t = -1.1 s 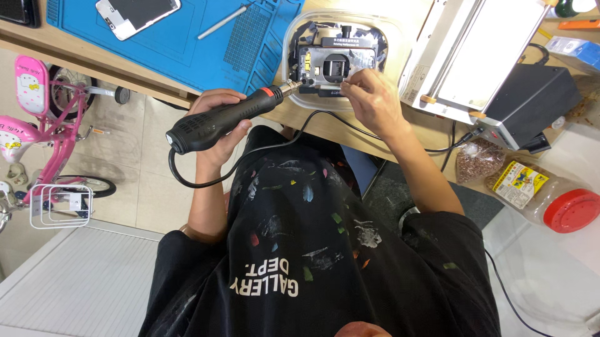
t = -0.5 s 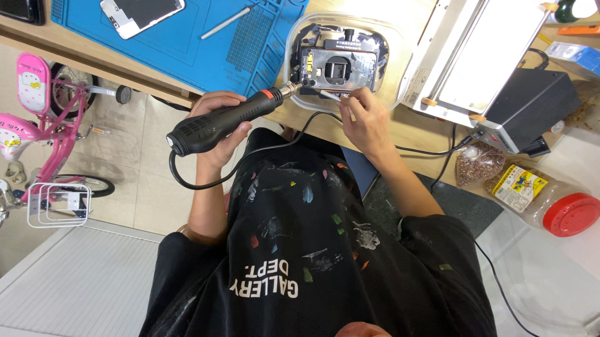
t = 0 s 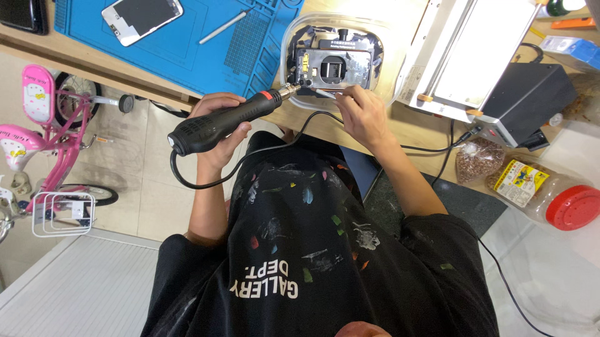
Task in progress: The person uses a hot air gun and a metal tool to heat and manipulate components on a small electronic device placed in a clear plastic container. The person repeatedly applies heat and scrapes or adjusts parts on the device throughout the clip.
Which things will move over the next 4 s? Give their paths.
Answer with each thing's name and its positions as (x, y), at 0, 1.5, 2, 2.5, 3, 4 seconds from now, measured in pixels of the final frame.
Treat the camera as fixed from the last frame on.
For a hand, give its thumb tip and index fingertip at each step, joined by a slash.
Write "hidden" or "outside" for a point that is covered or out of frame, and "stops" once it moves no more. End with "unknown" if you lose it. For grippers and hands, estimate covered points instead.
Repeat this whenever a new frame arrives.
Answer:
thin metal scraping tool: (328, 94) (335, 62) (332, 62) stops
right hand: (336, 103)/(339, 97) (347, 64)/(342, 55) (346, 62)/(340, 53) (344, 63)/(339, 53) (341, 63)/(337, 55) (338, 60)/(335, 54)

